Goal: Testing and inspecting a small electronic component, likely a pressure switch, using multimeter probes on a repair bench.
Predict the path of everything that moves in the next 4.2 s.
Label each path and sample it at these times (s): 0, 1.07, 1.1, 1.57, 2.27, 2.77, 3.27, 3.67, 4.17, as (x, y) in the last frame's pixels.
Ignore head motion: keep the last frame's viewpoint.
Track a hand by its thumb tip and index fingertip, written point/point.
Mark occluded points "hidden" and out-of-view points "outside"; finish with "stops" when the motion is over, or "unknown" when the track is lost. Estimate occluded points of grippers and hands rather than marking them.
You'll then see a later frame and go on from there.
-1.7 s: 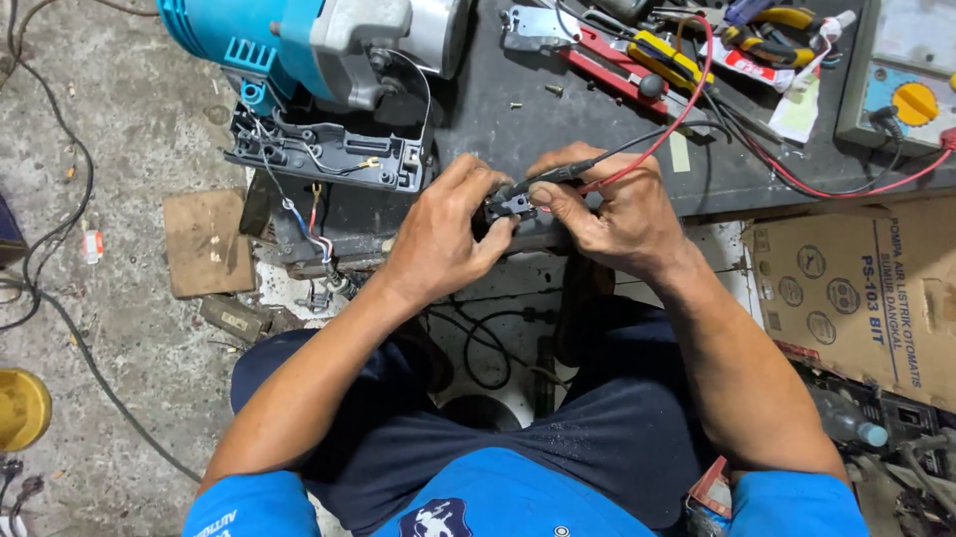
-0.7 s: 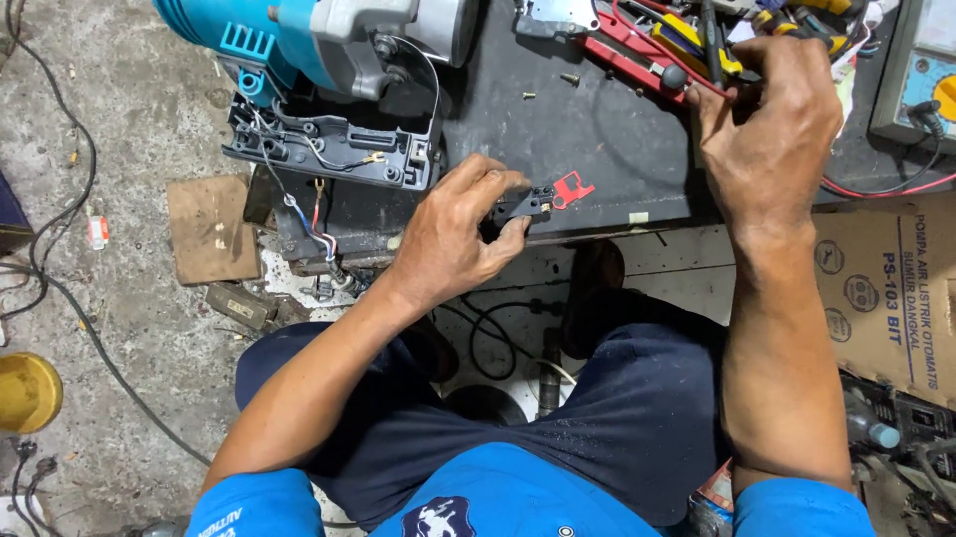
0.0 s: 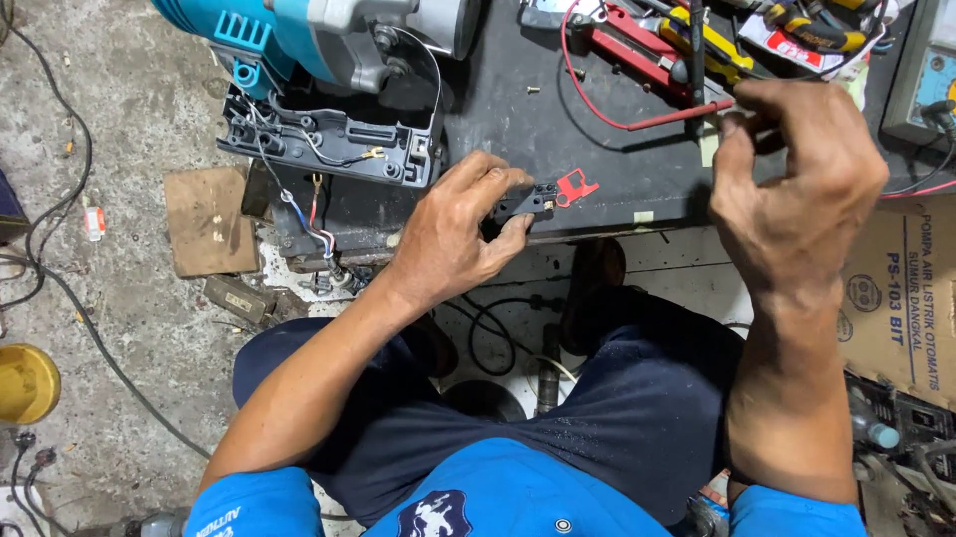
red multimeter probe: (693, 112) (669, 125) stops
red utility knife: (645, 58) (645, 58) (645, 58) (728, 46) (844, 121) (654, 229) (660, 228) (658, 229) (651, 230)
right hand: (739, 116)/(748, 92) (725, 123)/(744, 76) (726, 122)/(746, 73) (843, 57)/(863, 53) (874, 87)/(868, 74) (579, 230)/(555, 179) (563, 229)/(551, 175) (558, 223)/(554, 177) (573, 214)/(537, 176)

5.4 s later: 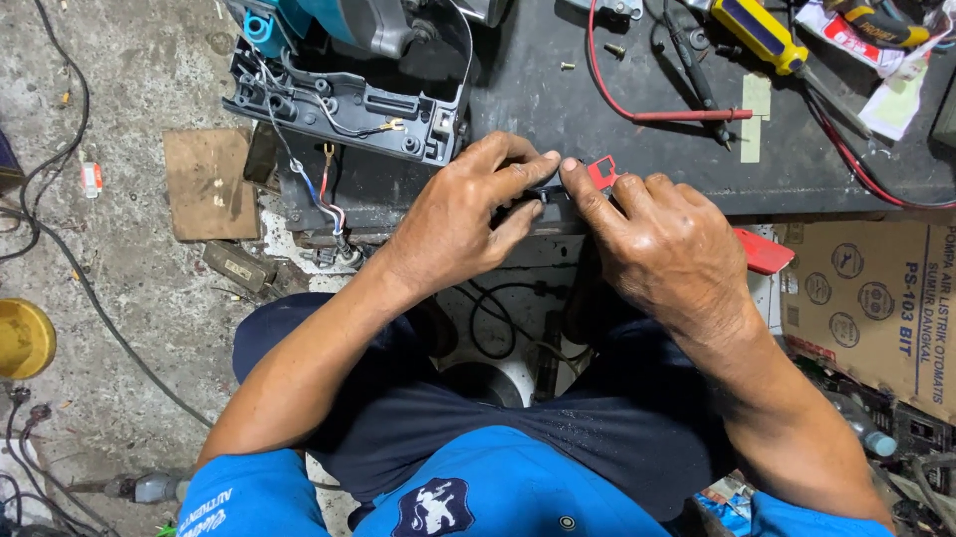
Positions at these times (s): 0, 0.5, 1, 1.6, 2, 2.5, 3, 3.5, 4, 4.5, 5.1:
small black switch: (547, 183) (545, 180) (547, 180) (547, 185) (548, 185) (549, 187) (549, 187) (567, 175) (583, 160) (566, 142) (548, 154)
red utility knife: (675, 227) (674, 225) (675, 225) (672, 224) (674, 224) (665, 231) (670, 229) (685, 228) (655, 229) (655, 213) (640, 218)
left hand: (539, 206)/(559, 156) (541, 205)/(556, 153) (533, 199)/(558, 152) (538, 200)/(562, 157) (537, 200)/(560, 157) (537, 203)/(557, 160) (553, 220)/(560, 162) (558, 199)/(564, 156) (578, 187)/(566, 103) (561, 134)/(576, 80) (536, 99)/(573, 120)
right hand: (619, 202)/(569, 160) (610, 200)/(568, 159) (623, 195)/(568, 157) (615, 193)/(566, 162) (613, 194)/(568, 165) (613, 198)/(572, 167) (608, 197)/(572, 167) (596, 200)/(623, 135) (581, 197)/(615, 161) (626, 193)/(652, 172) (635, 180)/(628, 178)

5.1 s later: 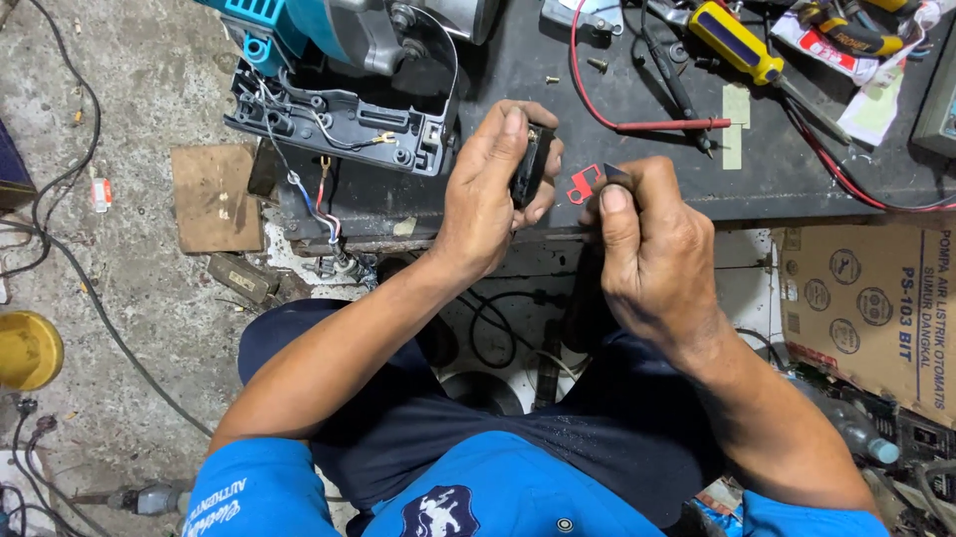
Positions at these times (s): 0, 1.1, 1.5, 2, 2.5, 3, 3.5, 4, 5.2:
small black switch: (532, 164) (548, 166) (555, 167) (565, 167) (567, 167) (568, 167) (563, 169) (572, 169) (568, 159)
red utility knife: (621, 224) (600, 252) (601, 252) (608, 261) (610, 262) (617, 281) (610, 254) (616, 277) (645, 195)
left hand: (518, 112)/(555, 131) (534, 137)/(576, 115) (546, 144)/(584, 122) (549, 152)/(585, 135) (553, 152)/(589, 136) (555, 150)/(592, 132) (553, 150)/(586, 130) (559, 156)/(591, 131) (569, 164)/(568, 115)
right hand: (614, 187)/(610, 185) (574, 196)/(564, 228) (570, 195)/(567, 229) (572, 196)/(581, 228) (572, 197)/(583, 227) (576, 192)/(576, 242) (574, 187)/(580, 224) (575, 194)/(574, 245) (582, 187)/(611, 167)

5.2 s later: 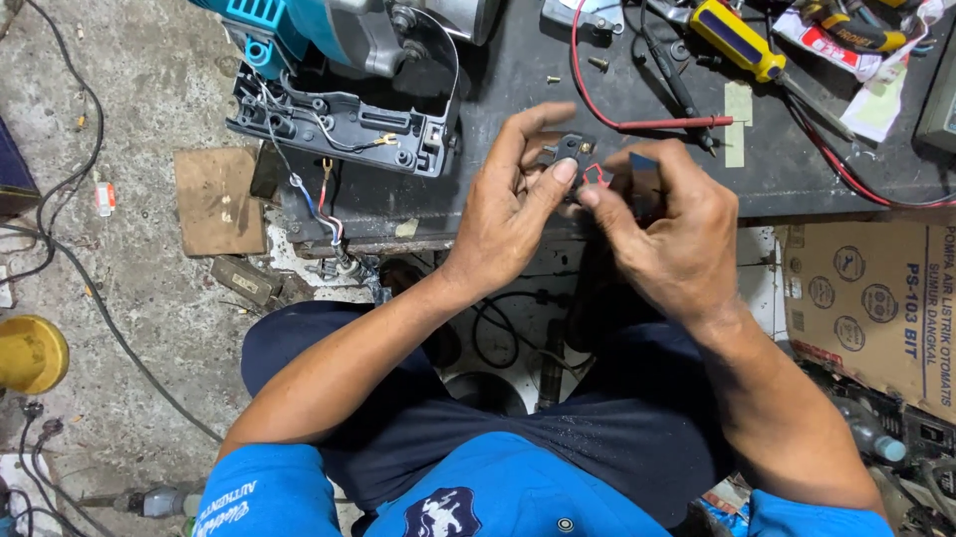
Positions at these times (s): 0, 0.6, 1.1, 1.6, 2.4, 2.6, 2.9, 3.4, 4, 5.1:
small black switch: (568, 158) (570, 158) (578, 172) (567, 183) (566, 187) (574, 186) stops
red utility knife: (645, 194) (621, 192) (633, 190) (627, 200) (628, 196) (635, 194) (634, 197) (635, 209) (633, 210) (637, 199)
left hand: (569, 164)/(567, 114) (557, 153)/(571, 116) (542, 185)/(565, 146) (551, 200)/(563, 154) (563, 203)/(566, 171) (564, 196)/(571, 164) (563, 194)/(565, 173) (557, 187)/(562, 176) (564, 195)/(565, 187) (556, 191)/(564, 184)
right hand: (581, 187)/(611, 166) (545, 193)/(593, 157) (591, 192)/(594, 153) (590, 203)/(580, 162) (590, 187)/(577, 158) (599, 181)/(577, 164) (591, 181)/(575, 168) (581, 208)/(580, 163) (585, 204)/(575, 179) (575, 205)/(571, 172)

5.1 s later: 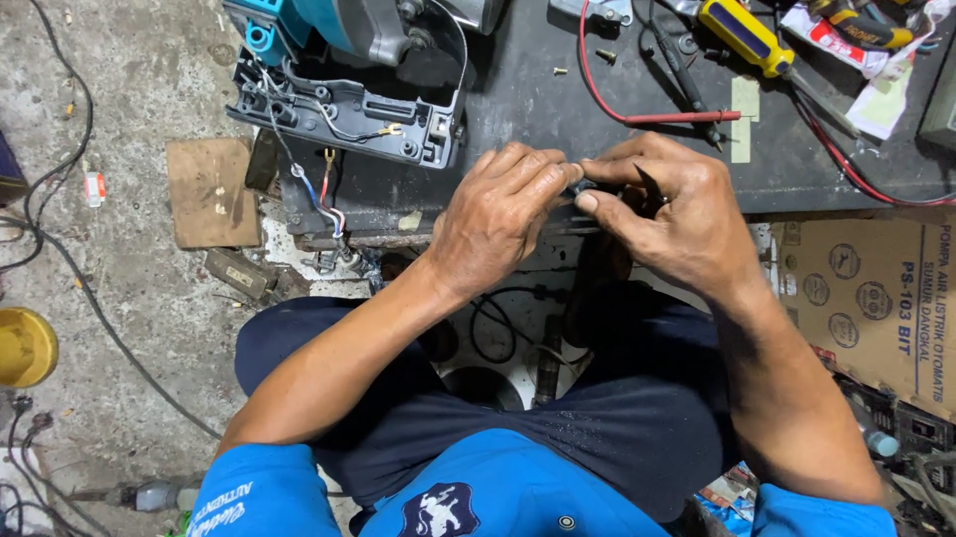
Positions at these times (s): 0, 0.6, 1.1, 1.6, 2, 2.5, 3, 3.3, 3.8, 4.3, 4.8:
small black switch: (584, 186) (596, 189) (599, 199) (600, 194) (597, 192) (582, 187) stops
red utility knife: (648, 194) (650, 198) (640, 213) (651, 203) (642, 207) (629, 204) (634, 201) stops
left hand: (566, 185)/(575, 178) (568, 192)/(583, 177) (567, 215)/(591, 188) (561, 200)/(589, 172) (560, 192)/(590, 174) (546, 194)/(589, 159) (556, 196)/(579, 156) stops
right hand: (586, 200)/(582, 166) (578, 206)/(584, 150) (572, 216)/(574, 170) (568, 219)/(580, 158) (574, 210)/(586, 158) (583, 203)/(589, 163) (589, 204)/(587, 164) (589, 205)/(583, 166) (592, 201)/(586, 161) stops

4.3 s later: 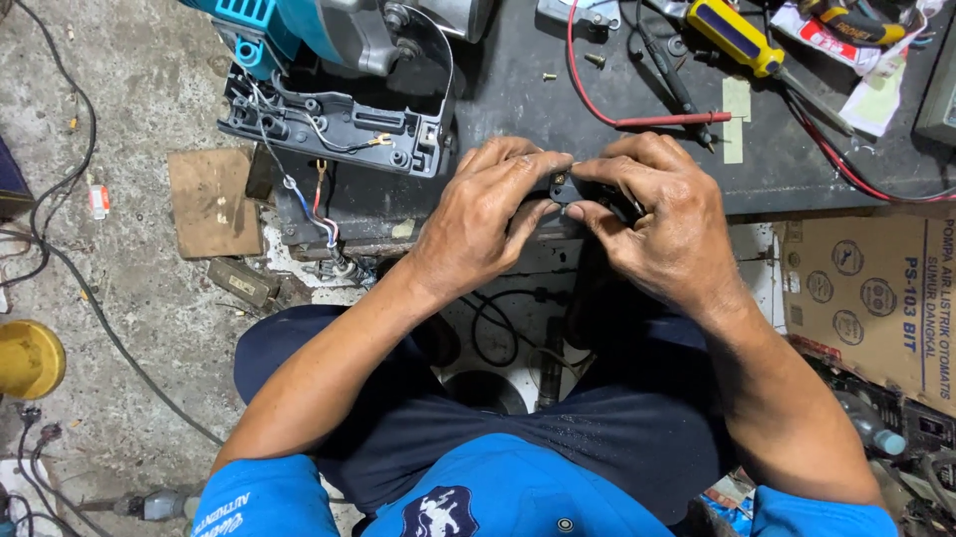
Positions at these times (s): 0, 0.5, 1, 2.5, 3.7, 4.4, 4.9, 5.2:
left hand: (551, 199)/(568, 161) (550, 198)/(567, 159) (548, 198)/(569, 152) (547, 201)/(568, 148) (548, 201)/(570, 145) (549, 201)/(565, 153) (536, 206)/(556, 167) (555, 192)/(552, 135)
right hand: (581, 205)/(577, 170) (580, 201)/(577, 166) (583, 205)/(576, 162) (582, 200)/(578, 165) (581, 203)/(580, 170) (580, 197)/(575, 163) (572, 191)/(584, 154) (559, 192)/(581, 155)

